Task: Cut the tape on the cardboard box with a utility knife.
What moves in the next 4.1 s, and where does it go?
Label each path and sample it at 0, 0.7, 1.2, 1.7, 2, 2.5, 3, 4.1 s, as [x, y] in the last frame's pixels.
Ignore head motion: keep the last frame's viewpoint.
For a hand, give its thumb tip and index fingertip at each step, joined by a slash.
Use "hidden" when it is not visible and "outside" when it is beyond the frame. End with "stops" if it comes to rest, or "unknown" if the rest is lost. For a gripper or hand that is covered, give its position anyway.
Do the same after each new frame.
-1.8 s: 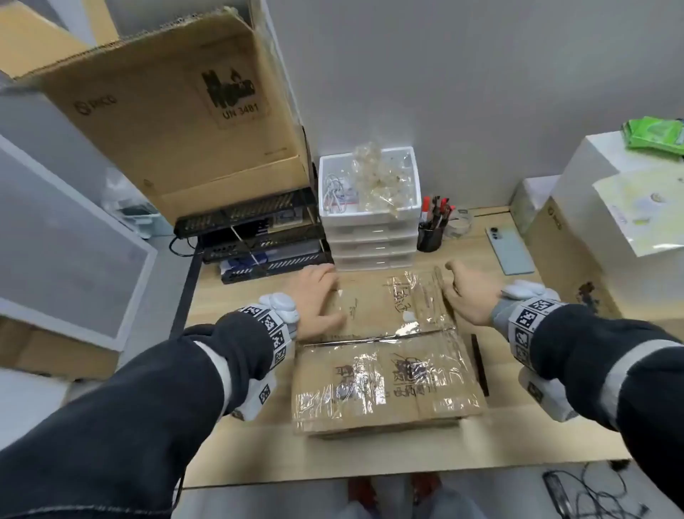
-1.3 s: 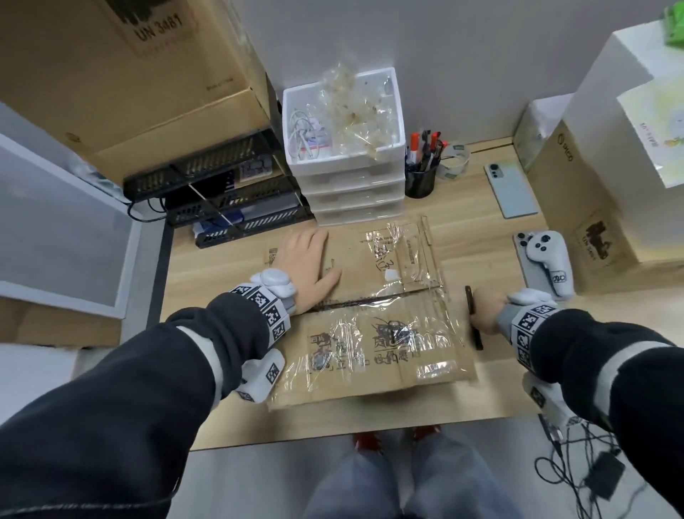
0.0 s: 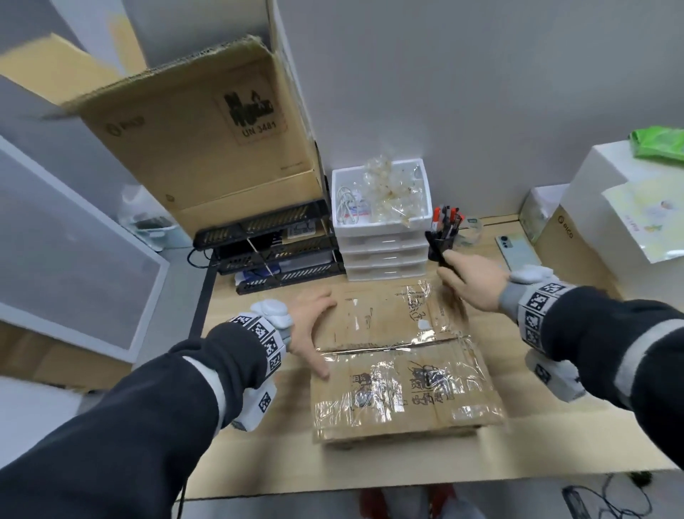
slim black utility knife: [438, 253] [354, 342] [348, 346] [344, 347] [345, 347] [351, 347] [362, 346] [419, 340]
left hand: [331, 376]/[331, 297] [325, 380]/[319, 312] [324, 383]/[323, 311] [323, 383]/[325, 302] [323, 384]/[324, 305] [336, 382]/[320, 328] [339, 381]/[322, 321] [369, 376]/[348, 337]
right hand: [439, 268]/[446, 277] [370, 343]/[374, 351] [360, 345]/[372, 351] [352, 346]/[366, 349] [353, 345]/[366, 346] [357, 348]/[374, 349] [369, 347]/[387, 350] [422, 338]/[439, 341]

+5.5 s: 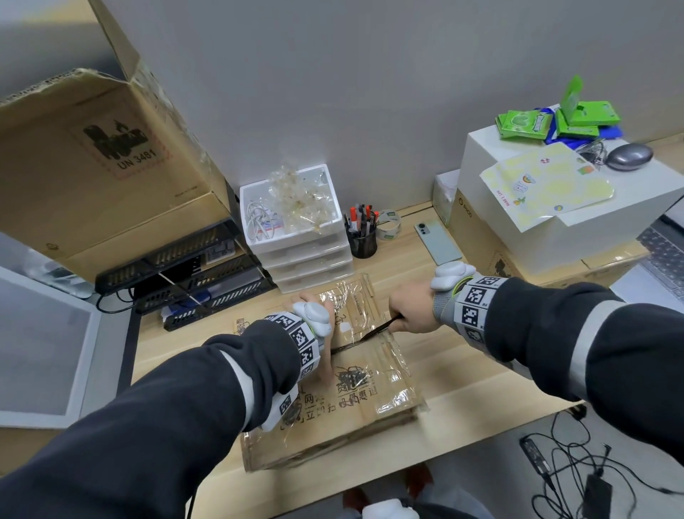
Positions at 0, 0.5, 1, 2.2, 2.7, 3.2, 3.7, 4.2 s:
slim black utility knife: [383, 326] [389, 325] [410, 314] [417, 312] [410, 324] [417, 340] [425, 353] [436, 332]
right hand: [390, 325]/[409, 322] [400, 321]/[421, 320] [417, 312]/[442, 311] [430, 318]/[437, 334] [428, 338]/[432, 344] [435, 355]/[442, 359] [443, 367]/[454, 373] [434, 351]/[455, 356]

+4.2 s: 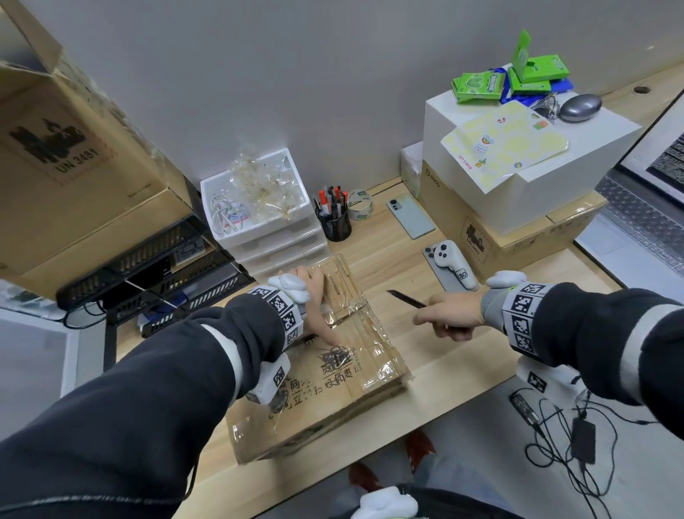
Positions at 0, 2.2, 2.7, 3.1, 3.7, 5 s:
taped brown cardboard box: [315, 361] [301, 354] [301, 360] [291, 350] [289, 357] [293, 359]
slim black utility knife: [413, 302] [322, 252] [339, 234] [327, 247] [349, 277] [349, 302]
left hand: [344, 343]/[314, 289] [230, 417]/[227, 320] unknown
right hand: [413, 321]/[433, 322] [318, 303]/[334, 275] [326, 279]/[358, 262] [320, 291]/[332, 270] [363, 277]/[373, 292] [363, 305]/[380, 325]

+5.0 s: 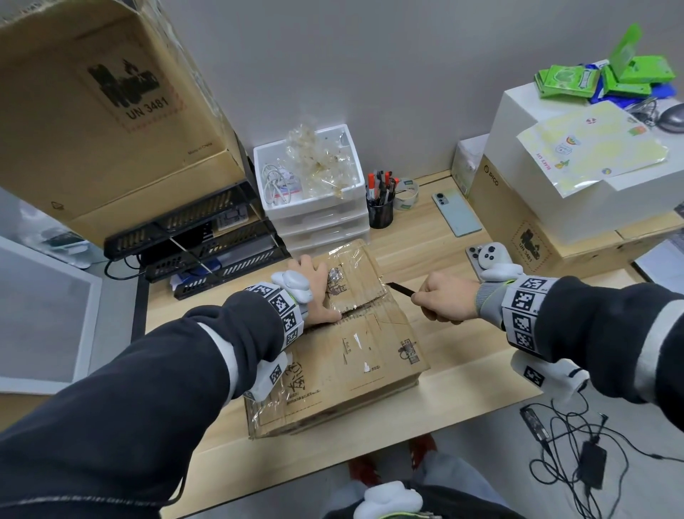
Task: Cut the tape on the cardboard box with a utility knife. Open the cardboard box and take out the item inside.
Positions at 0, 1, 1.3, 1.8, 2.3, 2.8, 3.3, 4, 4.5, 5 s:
slim black utility knife: [406, 291] [422, 316] [424, 314] [436, 293] [421, 297] [414, 321] [413, 319] hidden hidden hidden
left hand: [341, 313]/[315, 279] [340, 312]/[314, 279] [342, 313]/[316, 277] [341, 311]/[319, 272] [338, 289]/[317, 274] [337, 298]/[311, 274] [330, 307]/[305, 279] [293, 345]/[283, 296] [297, 349]/[284, 302] [296, 341]/[281, 299]
right hand: [416, 297]/[433, 319] [433, 322]/[454, 341] [434, 316]/[457, 335] [446, 297]/[455, 319] [428, 312]/[428, 318] [425, 331]/[425, 329] [412, 288]/[410, 295] [337, 336]/[329, 326] [339, 356]/[346, 344] [344, 361]/[346, 349]

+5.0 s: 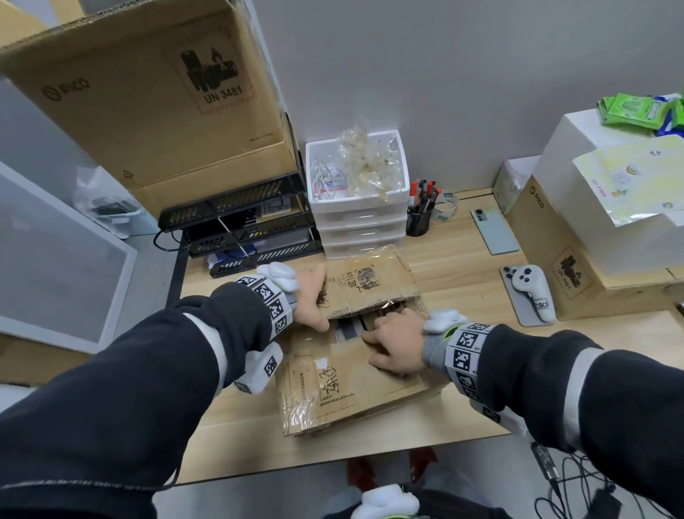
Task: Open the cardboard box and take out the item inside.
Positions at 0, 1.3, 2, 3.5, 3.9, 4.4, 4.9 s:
taped brown cardboard box: [359, 340] [338, 332] [366, 336] [393, 349] [394, 346] [392, 344] [390, 337]
left hand: [328, 330]/[318, 288] [274, 255]/[245, 267] [255, 296]/[239, 305] [318, 360]/[301, 372] [334, 308]/[330, 300] [301, 286]/[294, 274] [315, 272]/[311, 273]
right hand: [370, 356]/[373, 346] [390, 357]/[376, 312] [505, 333]/[475, 300] [434, 283]/[437, 274] [406, 346]/[411, 350] [416, 297]/[390, 259] [400, 273]/[378, 243]

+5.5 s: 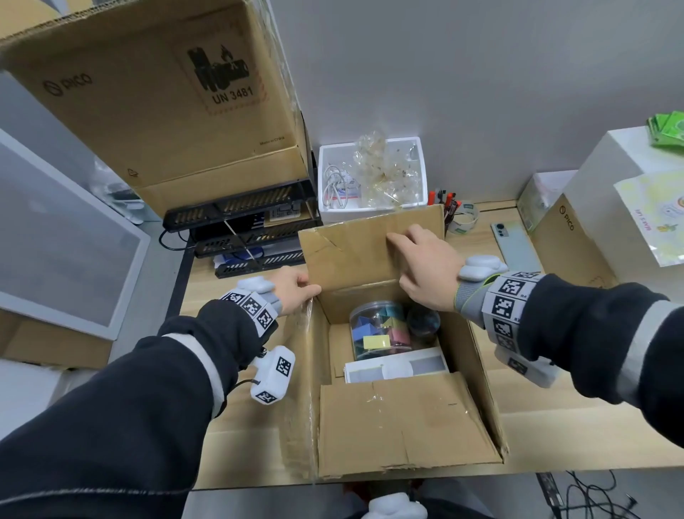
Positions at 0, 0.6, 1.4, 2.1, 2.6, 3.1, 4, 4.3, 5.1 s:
taped brown cardboard box: [393, 362] [398, 376] [399, 377] [401, 378] [400, 377] [397, 377] [396, 374] [397, 379] [402, 422]
left hand: [319, 287]/[305, 300] [315, 284]/[310, 292] [339, 307]/[301, 303] [309, 324]/[308, 327] [331, 318]/[309, 329] [316, 306]/[302, 325] [328, 307]/[301, 328] [309, 326]/[301, 329] [345, 500]/[342, 459]
right hand: [403, 275]/[393, 239] [419, 294]/[399, 281] [424, 300]/[404, 287] [426, 300]/[403, 285] [425, 300]/[404, 284] [424, 302]/[404, 286] [383, 380]/[394, 380] [384, 367]/[403, 372] outside/[427, 457]

